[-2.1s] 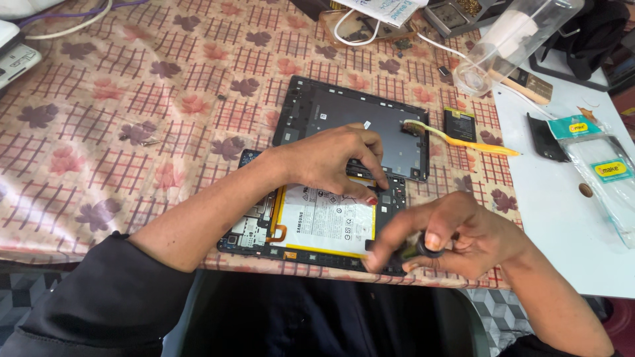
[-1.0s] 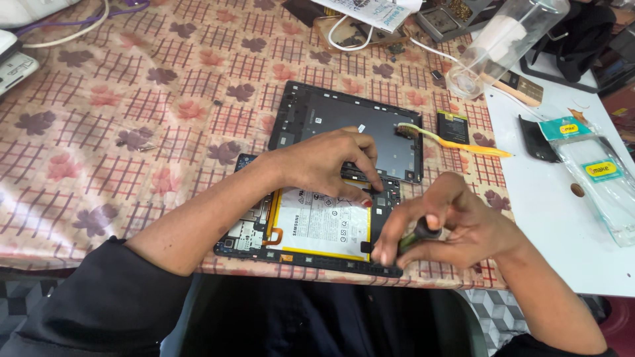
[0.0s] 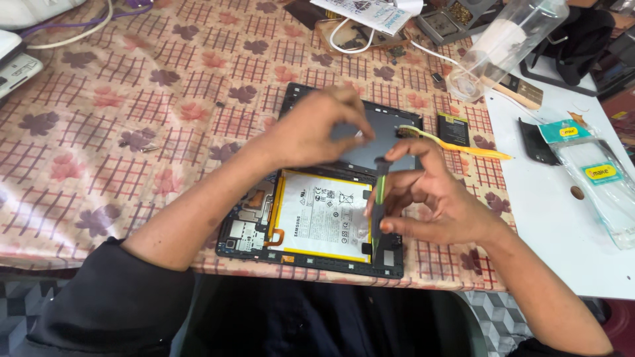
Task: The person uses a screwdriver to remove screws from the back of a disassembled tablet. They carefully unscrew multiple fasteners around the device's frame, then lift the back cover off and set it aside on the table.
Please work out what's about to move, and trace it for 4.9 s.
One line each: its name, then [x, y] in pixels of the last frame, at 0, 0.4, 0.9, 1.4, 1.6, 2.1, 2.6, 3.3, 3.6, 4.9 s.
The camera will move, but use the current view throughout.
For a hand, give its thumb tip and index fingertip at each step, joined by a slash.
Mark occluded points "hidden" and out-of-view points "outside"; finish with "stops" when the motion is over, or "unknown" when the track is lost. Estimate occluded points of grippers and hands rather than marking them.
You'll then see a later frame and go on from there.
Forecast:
black and green screwdriver: [379, 206] [409, 112] [391, 115] [406, 129] [419, 181] [407, 208] [403, 210] [404, 210] [409, 209] [435, 251]
left hand: [361, 148]/[368, 141] [325, 115]/[331, 108] [335, 138]/[337, 125] [345, 148]/[349, 137] [370, 182]/[376, 175] [373, 207]/[382, 202] stops
right hand: [386, 224]/[391, 161] [407, 120]/[448, 77] [389, 125]/[421, 81] [404, 132]/[429, 80] [419, 191]/[423, 123] [406, 223]/[410, 159] [404, 223]/[406, 161] [405, 222]/[409, 160] [408, 227]/[416, 162] [429, 275]/[450, 233]

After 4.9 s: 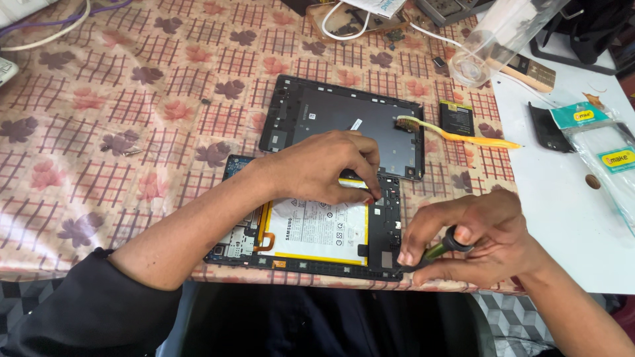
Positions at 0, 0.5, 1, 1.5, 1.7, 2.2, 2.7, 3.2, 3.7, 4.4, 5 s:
black and green screwdriver: [431, 254] [426, 259] [440, 261] [455, 266] [428, 249] [432, 251] [434, 235] [432, 253] [440, 276] [428, 246] [427, 239]
left hand: [367, 206]/[378, 199] [367, 207]/[378, 199] [365, 207]/[379, 200] [366, 206]/[378, 199] [365, 205]/[377, 199] [365, 206]/[377, 198] [367, 207]/[379, 196] [364, 206]/[376, 193] [357, 153]/[365, 149] [348, 125]/[357, 118] [346, 121]/[352, 115]
right hand: [426, 277]/[445, 236] [420, 287]/[437, 239] [447, 286]/[457, 266] [482, 272]/[485, 267] [434, 270]/[444, 243] [426, 279]/[433, 252] [411, 264]/[462, 203] [439, 269]/[444, 244] [468, 299]/[467, 283] [419, 270]/[441, 214] [417, 270]/[439, 213]

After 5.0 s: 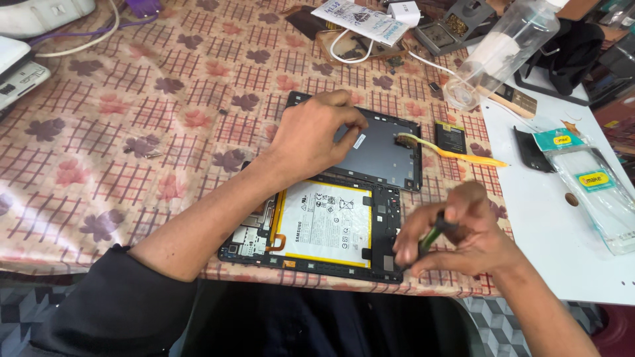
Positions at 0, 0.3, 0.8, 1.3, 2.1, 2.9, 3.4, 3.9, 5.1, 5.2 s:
black and green screwdriver: [428, 241] [412, 213] [452, 151] [454, 139] [447, 160] [413, 177] [406, 182] [402, 196] [393, 213] [392, 213]
dark gray tablet back cover: [355, 142] [355, 142] [349, 137] [348, 135] [359, 142] [321, 214] [318, 217] [316, 222] [283, 256] [254, 256]
yellow toothbrush: [450, 154] [450, 154] [450, 154] [439, 138] [477, 158] stops
left hand: [353, 133]/[359, 128] [344, 116]/[348, 111] [310, 115]/[303, 68] [285, 107]/[301, 63] [294, 82]/[306, 69] [244, 254]/[265, 223] [283, 279]/[288, 222] [305, 302]/[277, 230] [195, 305]/[212, 281] [155, 313]/[169, 287]
right hand: [418, 271]/[439, 216] [409, 221]/[429, 170] [433, 158]/[429, 150] [447, 149]/[447, 133] [457, 161]/[426, 150] [392, 206]/[390, 177] [389, 198]/[383, 184] [381, 202]/[375, 193] [396, 212]/[359, 198] [393, 213]/[364, 201]

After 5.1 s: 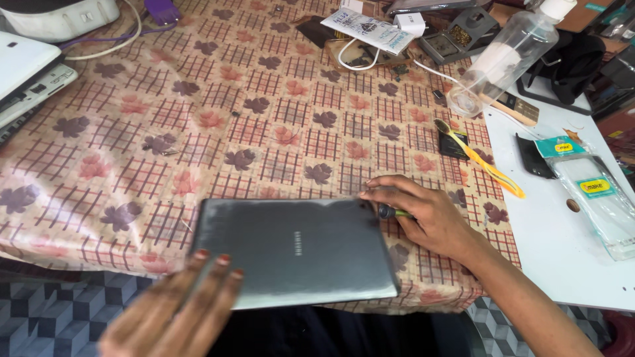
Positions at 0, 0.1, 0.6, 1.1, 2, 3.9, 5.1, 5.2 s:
black and green screwdriver: [399, 212] [399, 212] [394, 215] [392, 215] [392, 214] [389, 215] [422, 186] [422, 185]
dark gray tablet back cover: [293, 248] [265, 248] [195, 160] [151, 44] [162, 36] stops
white tablet back cover: [22, 60] [22, 60] [22, 60] [22, 60] [22, 60] outside [336, 203] [337, 201]
left hand: [209, 292]/[226, 269] [173, 297]/[186, 273] [110, 194]/[111, 188] [114, 63]/[109, 56] [145, 87]/[136, 39] [2, 42]/outside [298, 170]/[326, 166] [309, 166]/[334, 157]
right hand: [402, 212]/[366, 196] [400, 213]/[371, 200] [401, 217]/[370, 200] [392, 222]/[373, 196] [398, 221]/[375, 197] [393, 225]/[372, 196] [401, 180]/[384, 171] [400, 182]/[384, 168]

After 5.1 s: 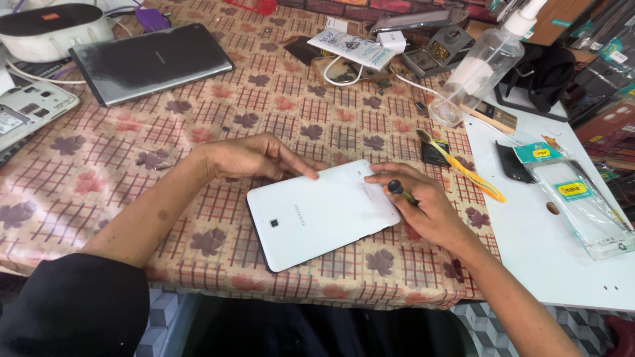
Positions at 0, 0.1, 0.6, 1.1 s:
black and green screwdriver: [407, 195] [406, 194] [402, 202] [417, 182]
white tablet back cover: [322, 213] [324, 212] [346, 209] [360, 186]
blue tablet body: [327, 250] [328, 248] [346, 244] [344, 229]
left hand: [287, 182]/[313, 178] [297, 178]/[322, 169] [369, 186]/[376, 154] [301, 95]/[347, 110]
right hand: [386, 190]/[370, 181] [385, 192]/[370, 178] [388, 253]/[379, 175] [408, 232]/[396, 160]

